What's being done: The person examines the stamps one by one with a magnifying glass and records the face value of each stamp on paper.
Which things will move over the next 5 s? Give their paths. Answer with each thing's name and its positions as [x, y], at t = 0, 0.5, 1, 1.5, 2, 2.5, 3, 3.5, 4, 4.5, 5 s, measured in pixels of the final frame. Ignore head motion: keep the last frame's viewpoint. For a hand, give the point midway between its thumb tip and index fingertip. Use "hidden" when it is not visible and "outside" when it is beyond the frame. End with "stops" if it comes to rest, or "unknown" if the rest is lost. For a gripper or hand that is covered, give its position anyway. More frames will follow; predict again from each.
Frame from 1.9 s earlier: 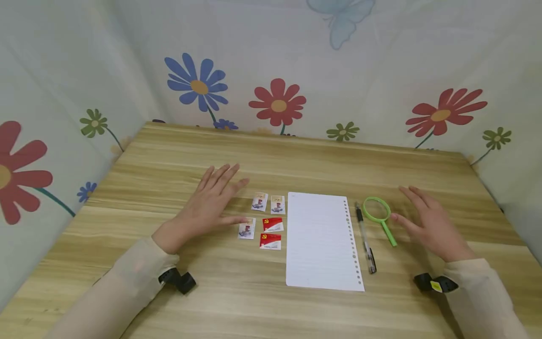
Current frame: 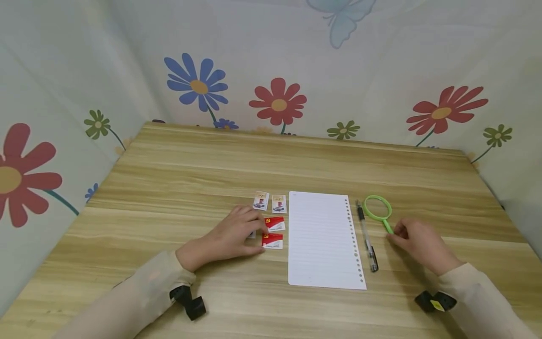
green magnifying glass: [383, 218] [384, 218] [390, 212] [372, 206] [335, 215] [303, 231] [289, 243] [287, 246] [292, 245] [315, 235] [345, 215]
left hand: [261, 240] [261, 239] [261, 239] [261, 239] [261, 238] [261, 238] [258, 236] [260, 237] [259, 235] [268, 226] [281, 216]
right hand: [382, 236] [386, 235] [393, 231] [381, 225] [346, 230] [316, 239] [303, 247] [300, 250] [305, 248] [324, 242] [348, 230]

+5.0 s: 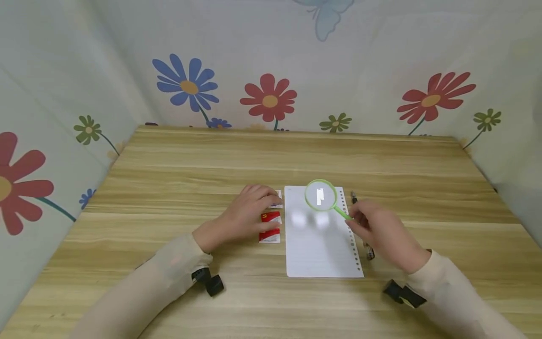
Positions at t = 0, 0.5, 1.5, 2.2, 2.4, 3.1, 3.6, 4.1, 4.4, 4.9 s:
green magnifying glass: [332, 205] [355, 195] [371, 200] [370, 204] [367, 194] stops
black and clear pen: [366, 240] [366, 240] [366, 240] [366, 240] [366, 240] [366, 240] [366, 240] [358, 222] [359, 223] [362, 213]
right hand: [341, 222] [365, 214] [387, 219] [388, 223] [390, 219] [370, 208] [353, 214] [348, 217] [349, 216] [350, 206]

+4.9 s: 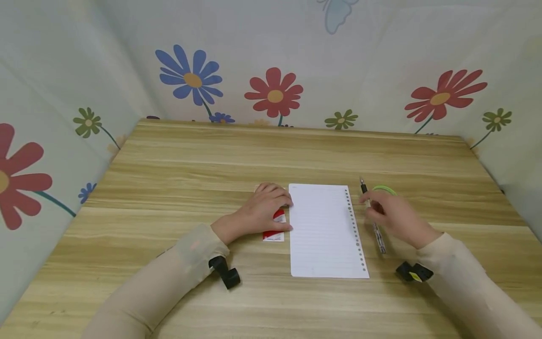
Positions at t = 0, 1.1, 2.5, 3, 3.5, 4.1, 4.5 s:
black and clear pen: [373, 216] [371, 195] [356, 194] [340, 194] [339, 200] stops
right hand: [355, 206] [363, 192] [314, 187] [298, 186] [302, 194] [300, 196] [302, 199]

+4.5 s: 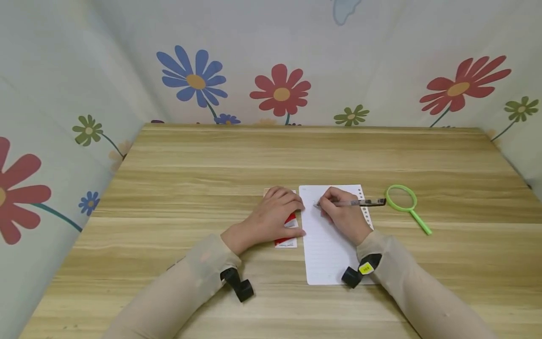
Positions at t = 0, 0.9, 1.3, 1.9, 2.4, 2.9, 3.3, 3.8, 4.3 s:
black and clear pen: [350, 203] [355, 199] [355, 197] [361, 197] [362, 198] [361, 198] [363, 194] [361, 196] [370, 191]
right hand: [314, 202] [318, 196] [319, 199] [324, 195] [324, 195] [325, 196] [328, 198] [324, 198] [328, 187]

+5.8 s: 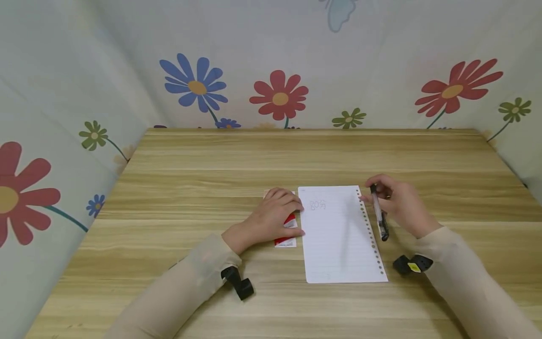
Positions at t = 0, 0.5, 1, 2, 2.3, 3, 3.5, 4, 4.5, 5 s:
black and clear pen: [379, 212] [377, 216] [379, 215] [388, 216] [387, 219] [382, 228] stops
left hand: [298, 220] [297, 220] [297, 220] [298, 221] [297, 221] [297, 221] [297, 221] [298, 220] [289, 212] [278, 215]
right hand: [355, 194] [367, 193] [377, 188] [372, 187] [372, 194] [364, 204] [363, 206] [369, 203] [384, 198] [396, 205]

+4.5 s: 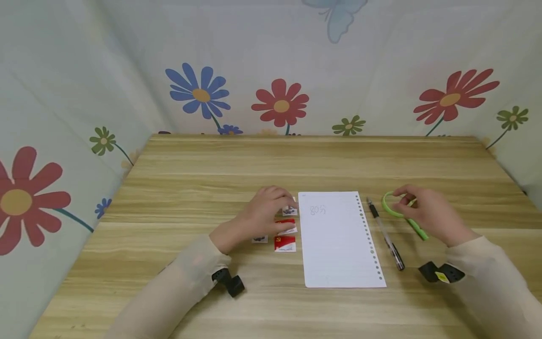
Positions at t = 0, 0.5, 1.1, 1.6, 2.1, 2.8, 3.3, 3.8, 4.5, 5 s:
green magnifying glass: [403, 214] [403, 214] [403, 214] [397, 211] [395, 209] [393, 192] [363, 188] [336, 204] [305, 228] [302, 228]
left hand: [289, 216] [279, 219] [275, 224] stops
right hand: [383, 203] [395, 209] [403, 224] [405, 229] [407, 228] [407, 217] [377, 209] [342, 213] [314, 226] [310, 227]

